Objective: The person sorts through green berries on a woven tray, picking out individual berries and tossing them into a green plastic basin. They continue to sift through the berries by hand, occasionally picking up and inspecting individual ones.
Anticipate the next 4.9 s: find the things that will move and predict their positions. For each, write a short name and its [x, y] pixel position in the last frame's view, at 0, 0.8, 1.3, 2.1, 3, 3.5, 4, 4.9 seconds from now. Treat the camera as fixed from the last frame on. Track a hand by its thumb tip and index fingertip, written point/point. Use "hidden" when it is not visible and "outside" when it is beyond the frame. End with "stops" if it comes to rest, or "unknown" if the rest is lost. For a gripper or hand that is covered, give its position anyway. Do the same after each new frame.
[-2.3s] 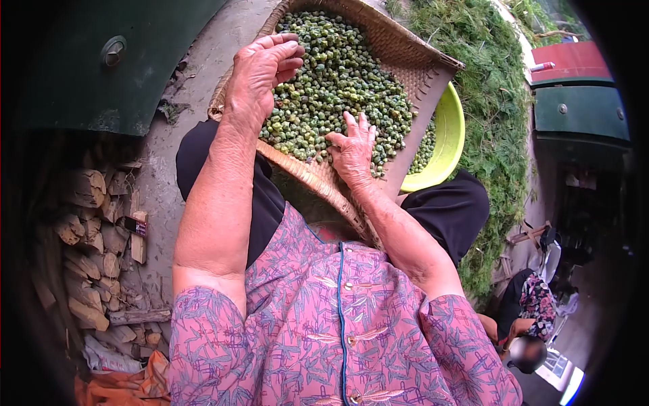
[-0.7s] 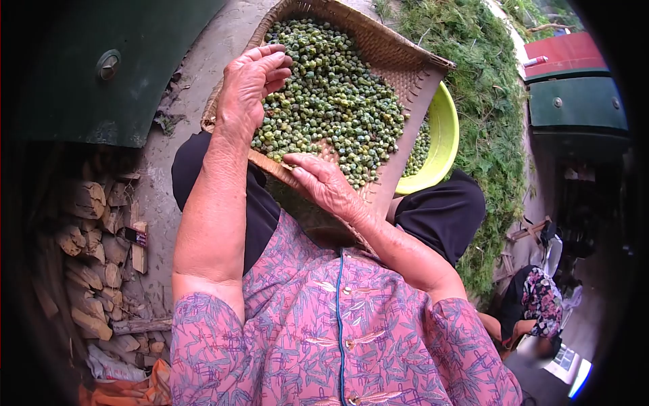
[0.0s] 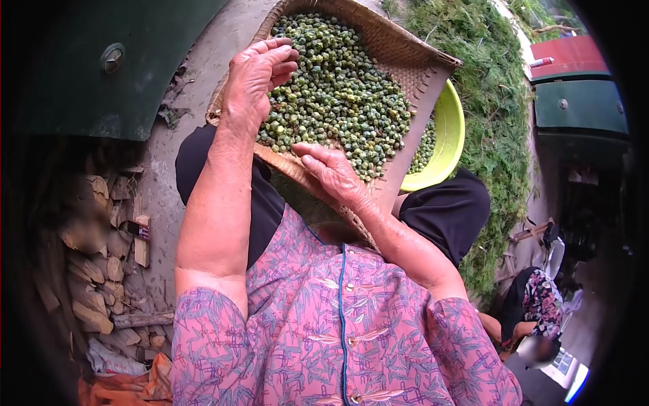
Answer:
left hand: [286, 47]/[289, 42] [286, 46]/[289, 42] [287, 47]/[288, 42] [285, 45]/[288, 40] [289, 43]/[291, 39] [289, 54]/[290, 49] [306, 85]/[302, 81] [362, 72]/[354, 56]
right hand: [308, 156]/[299, 145] [297, 157]/[288, 150] [337, 116]/[340, 96] [323, 131]/[323, 113] [323, 109]/[320, 89] [348, 173]/[338, 164] [421, 102]/[418, 89] [462, 73]/[460, 61]

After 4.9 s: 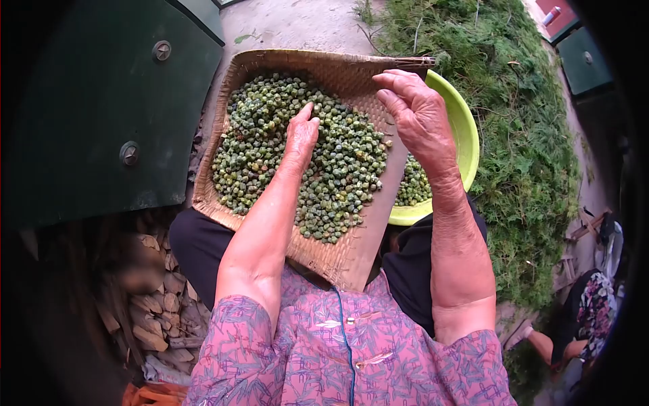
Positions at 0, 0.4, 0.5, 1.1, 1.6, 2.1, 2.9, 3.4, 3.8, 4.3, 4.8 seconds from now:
left hand: [316, 120]/[309, 103] [347, 120]/[346, 98] [350, 135]/[351, 110] [328, 192]/[331, 173] [335, 148]/[327, 129] [349, 126]/[333, 103] [324, 187]/[312, 168] [339, 160]/[323, 136] [354, 120]/[336, 105] [362, 155]/[364, 137] [306, 166]/[302, 144]
right hand: [381, 93]/[377, 77] [391, 83]/[389, 70] [390, 83]/[387, 70] unknown

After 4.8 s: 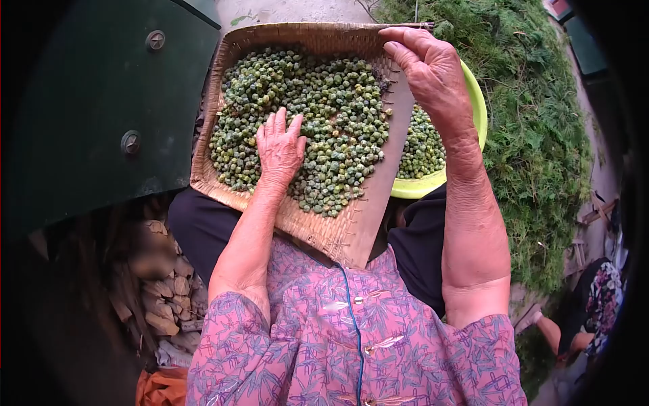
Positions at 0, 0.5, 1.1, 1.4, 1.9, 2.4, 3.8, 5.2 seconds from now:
left hand: [302, 138]/[297, 116] [327, 183]/[329, 161] [346, 129]/[348, 117] [320, 138]/[319, 125] [347, 133]/[349, 126] [321, 133]/[321, 131] [269, 242]/[275, 236] [266, 245]/[272, 238]
right hand: [388, 45]/[384, 33] [387, 47]/[381, 35] [383, 48]/[382, 38] [381, 51]/[379, 39] [378, 52]/[376, 39] [346, 124]/[340, 107] [318, 175]/[313, 165] [329, 164]/[318, 151]

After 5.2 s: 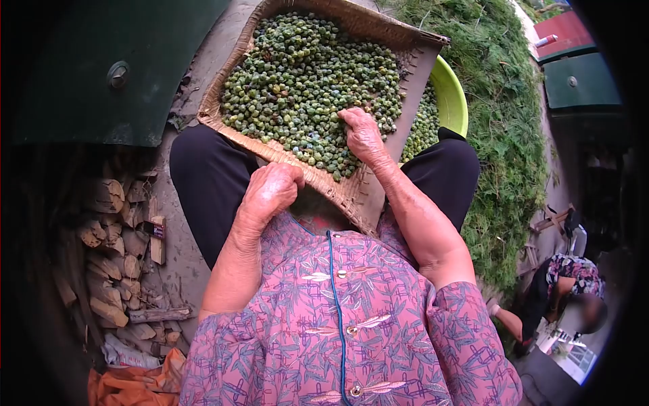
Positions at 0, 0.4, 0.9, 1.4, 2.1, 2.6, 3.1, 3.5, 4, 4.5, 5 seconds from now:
left hand: [296, 187]/[298, 182] [291, 183]/[296, 185] [298, 187]/[298, 183] [294, 187]/[297, 185] [295, 186]/[296, 184] [295, 185]/[298, 181] [296, 186]/[299, 184] [294, 184]/[299, 183] [297, 182]/[300, 180] [292, 130]/[297, 126] [300, 134]/[300, 131]
right hand: [348, 127]/[340, 113] [328, 159]/[319, 150] [394, 108]/[394, 96] [384, 114]/[382, 103] [404, 127]/[397, 123] [390, 117]/[382, 110] [399, 115]/[394, 108] [352, 138]/[351, 124] [390, 123]/[385, 118] [409, 133]/[407, 124] [376, 152]/[373, 143]

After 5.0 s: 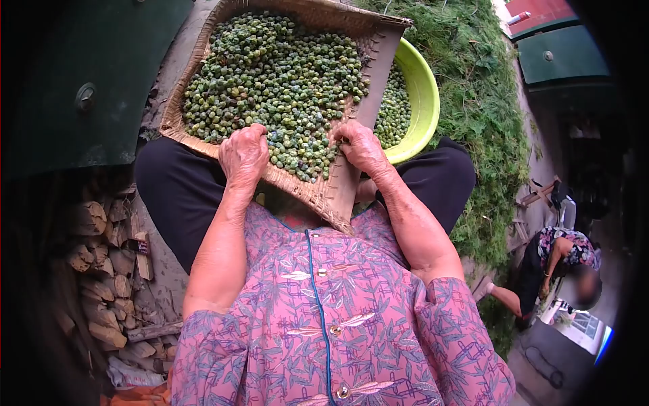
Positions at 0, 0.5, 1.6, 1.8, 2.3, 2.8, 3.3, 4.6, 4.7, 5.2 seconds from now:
right hand: [342, 144]/[338, 135] [375, 124]/[370, 116] [338, 115]/[341, 100] [342, 114]/[344, 96] [341, 108]/[343, 98] [343, 110]/[339, 103] [342, 113]/[338, 107] [370, 97]/[367, 83] [370, 99]/[368, 85] [389, 99]/[394, 89]

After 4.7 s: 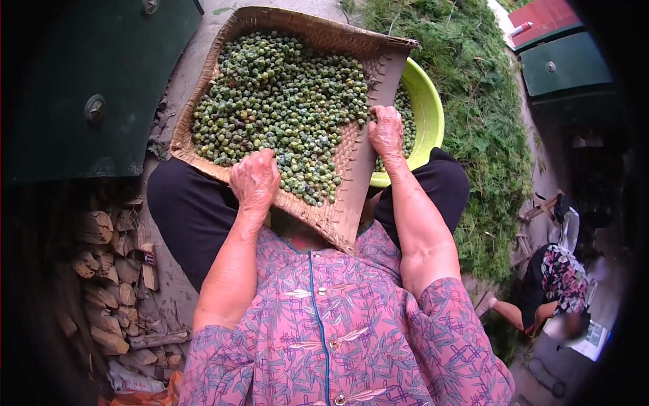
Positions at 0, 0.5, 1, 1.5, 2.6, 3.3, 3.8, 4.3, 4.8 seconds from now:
right hand: [376, 123]/[374, 109] [395, 122]/[399, 113] [363, 123]/[366, 112] [375, 125]/[377, 118] [369, 127]/[372, 119] [372, 117]/[373, 104] [363, 127]/[363, 118] [373, 120]/[373, 107] [362, 125]/[362, 118]

